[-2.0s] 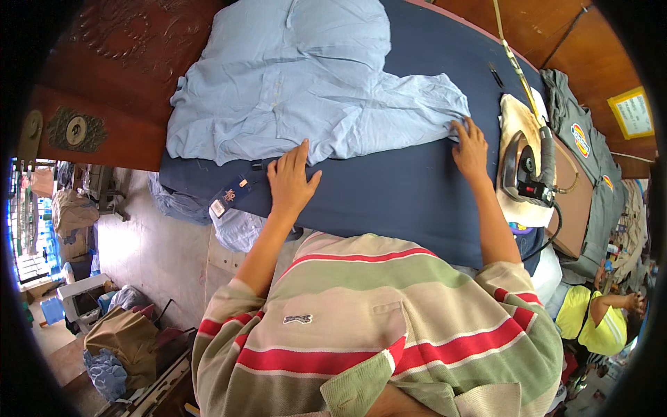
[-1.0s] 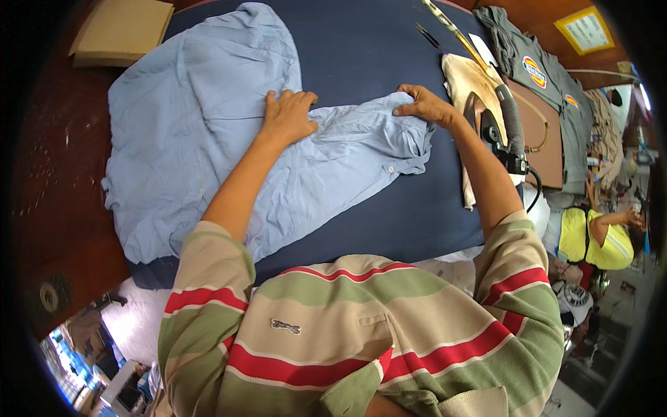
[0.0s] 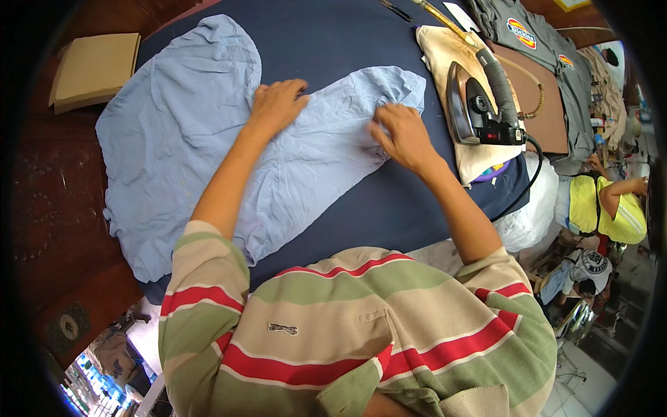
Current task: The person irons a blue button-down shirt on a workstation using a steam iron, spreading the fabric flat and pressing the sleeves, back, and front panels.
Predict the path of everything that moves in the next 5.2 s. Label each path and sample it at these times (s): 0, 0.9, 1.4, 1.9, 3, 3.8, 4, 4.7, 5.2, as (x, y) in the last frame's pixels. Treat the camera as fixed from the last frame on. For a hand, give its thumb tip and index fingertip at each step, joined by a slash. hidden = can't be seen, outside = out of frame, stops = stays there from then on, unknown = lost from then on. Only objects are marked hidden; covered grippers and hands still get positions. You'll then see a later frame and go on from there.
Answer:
light blue shirt: (214, 146) (224, 158) (218, 165) (199, 155) (194, 160) (191, 171) (199, 173) (203, 169) (204, 154)
black steam iron: (483, 106) (483, 106) (485, 108) (391, 162) (317, 137) (324, 195) (316, 147) (379, 160) (364, 129)
left hand: (306, 98)/(299, 92) (320, 230)/(316, 212) (301, 183)/(295, 167) (322, 91)/(316, 86) (268, 110)/(265, 102) (261, 105)/(259, 95) (280, 174)/(274, 164) (278, 185)/(271, 181) (265, 110)/(259, 105)
right hand: (375, 126)/(378, 126) (345, 105)/(344, 79) (491, 87)/(502, 78) (382, 137)/(396, 103) (286, 100)/(317, 98) (298, 168)/(323, 154) (298, 102)/(321, 101) (369, 121)/(384, 119) (352, 83)/(364, 78)

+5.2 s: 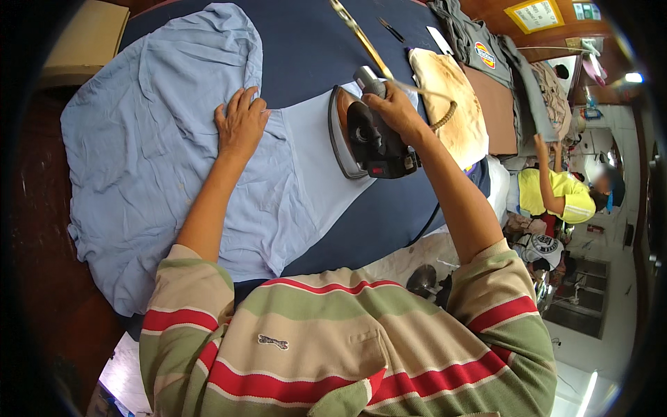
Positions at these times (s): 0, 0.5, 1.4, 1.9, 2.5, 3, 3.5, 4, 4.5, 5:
light blue shirt: (193, 156) (189, 160) (202, 175) (219, 201) (202, 251) (161, 157) (225, 130) (293, 200) (270, 193) (253, 192)
black steam iron: (370, 136) (350, 141) (467, 150) (457, 128) (467, 123) stops
left hand: (267, 112)/(260, 106) (266, 112)/(259, 106) (285, 275)/(287, 265) (299, 286)/(293, 272) (269, 374)/(244, 371) unknown
right hand: (368, 94)/(371, 89) (335, 114)/(338, 102) (468, 124)/(466, 117) (448, 74)/(452, 58) (243, 145)/(251, 127) outside (578, 100)/(549, 65) (418, 231)/(420, 211) (418, 235)/(423, 222) (393, 191)/(392, 176)

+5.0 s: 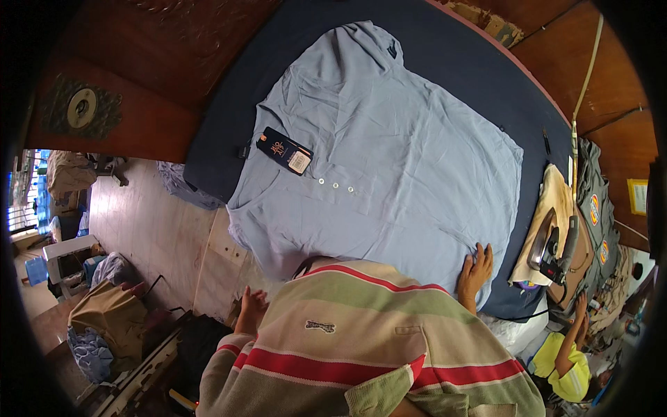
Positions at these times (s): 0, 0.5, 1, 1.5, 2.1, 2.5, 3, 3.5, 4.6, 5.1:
light blue shirt: (380, 172) (392, 165) (370, 169) (392, 169) (397, 167) (403, 174) (387, 168) (397, 179) (398, 175) (395, 172)
black steam iron: (552, 247) (552, 247) (552, 247) (552, 247) (552, 247) (552, 247) (552, 247) (552, 247) (549, 243) (498, 193)
shirt hang tag: (285, 151) (292, 154) (206, 136) stops
left hand: (244, 280)/(253, 281) (277, 162)/(297, 141) (216, 145)/(192, 138) (300, 76)/(299, 50) (370, 21)/(360, 3) (391, 72)/(399, 59) (309, 68)/(301, 60) (308, 71)/(302, 53) (285, 152)/(272, 146) (388, 94)/(399, 73)
right hand: (472, 256)/(479, 245) (504, 165)/(508, 156) (514, 157)/(517, 147) (518, 146)/(520, 143) (515, 146)/(518, 147) (514, 147)/(517, 143) (504, 158)/(513, 146) (503, 153)/(514, 140) (561, 221)/(564, 222) (500, 174)/(508, 157)

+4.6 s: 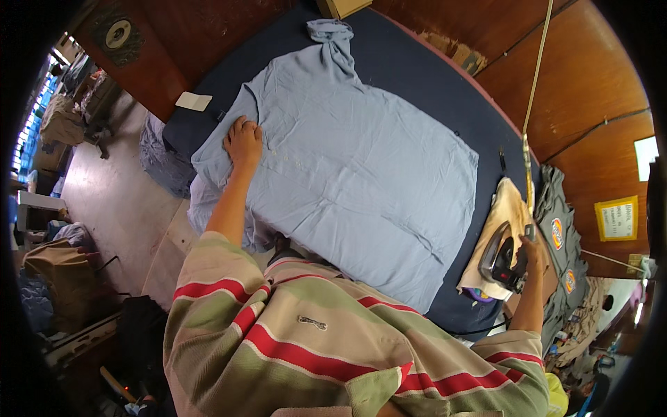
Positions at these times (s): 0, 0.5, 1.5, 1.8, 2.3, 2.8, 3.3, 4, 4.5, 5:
light blue shirt: (354, 177) (350, 169) (336, 164) (336, 168) (329, 155) (319, 154) (300, 146) (309, 152) stops
black steam iron: (507, 259) (442, 172) (353, 85) (309, 86) (288, 75) (275, 67) (261, 77) (242, 92) (219, 100) (206, 109)
left hand: (256, 129)/(247, 123) (355, 98)/(367, 82) (272, 78)/(265, 73) (264, 76)/(257, 76) (256, 85)/(250, 84) (251, 89)/(246, 89) (214, 121)/(204, 115) (205, 159)/(202, 166) stops
right hand: (519, 236)/(523, 239) (448, 169)/(457, 157) (341, 90)/(355, 88) (291, 80)/(311, 79) (273, 54)/(295, 55) (265, 57)/(284, 56) (260, 73)/(278, 67) (259, 97)/(266, 87) (237, 121)/(240, 110) (221, 124)/(234, 111)

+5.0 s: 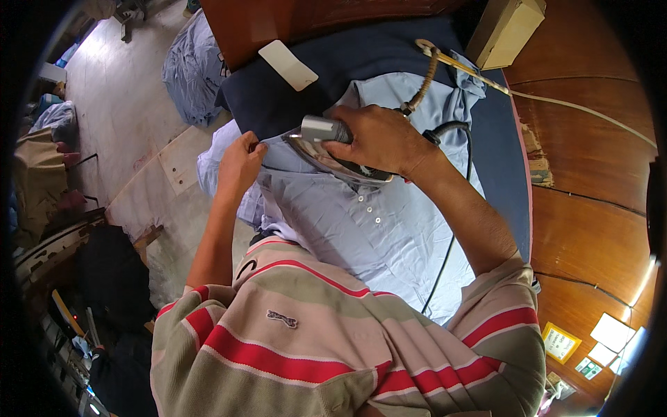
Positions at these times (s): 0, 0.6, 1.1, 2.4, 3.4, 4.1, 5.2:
black steam iron: (342, 151) (326, 154) (378, 131) (425, 121) (416, 179) (452, 254) (471, 183)
left hand: (262, 145)/(253, 151) (246, 144)/(253, 153) (266, 144)/(253, 157) (366, 77)/(361, 75) (400, 69)/(396, 61) (375, 130)/(384, 108) (448, 121)/(452, 121)
right hand: (326, 147)/(343, 129) (308, 147)/(322, 124) (361, 105)/(374, 93) (424, 78)/(436, 90) (412, 155)/(424, 146) (453, 241)/(462, 235) (479, 158)/(483, 157)

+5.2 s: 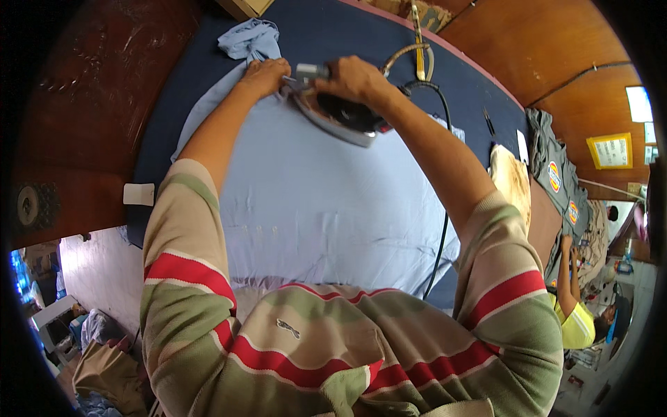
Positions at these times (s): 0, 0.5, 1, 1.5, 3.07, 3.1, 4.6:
light blue shirt: (323, 188) (308, 192) (306, 222) (302, 221) (334, 189) (333, 187) (363, 196)
black steam iron: (339, 106) (364, 207) (304, 200) (261, 196) (471, 165) (470, 164) (455, 190)
left hand: (282, 80)/(287, 75) (241, 196)/(245, 177) (234, 221)/(235, 216) (214, 218)/(204, 209) (224, 190)/(213, 169) (223, 191)/(212, 170) (461, 129)/(461, 126)
right hand: (312, 83)/(328, 74) (353, 216)/(360, 190) (284, 203)/(293, 176) (227, 204)/(236, 177) (478, 125)/(484, 135) (476, 125)/(482, 132) (451, 168)/(460, 173)

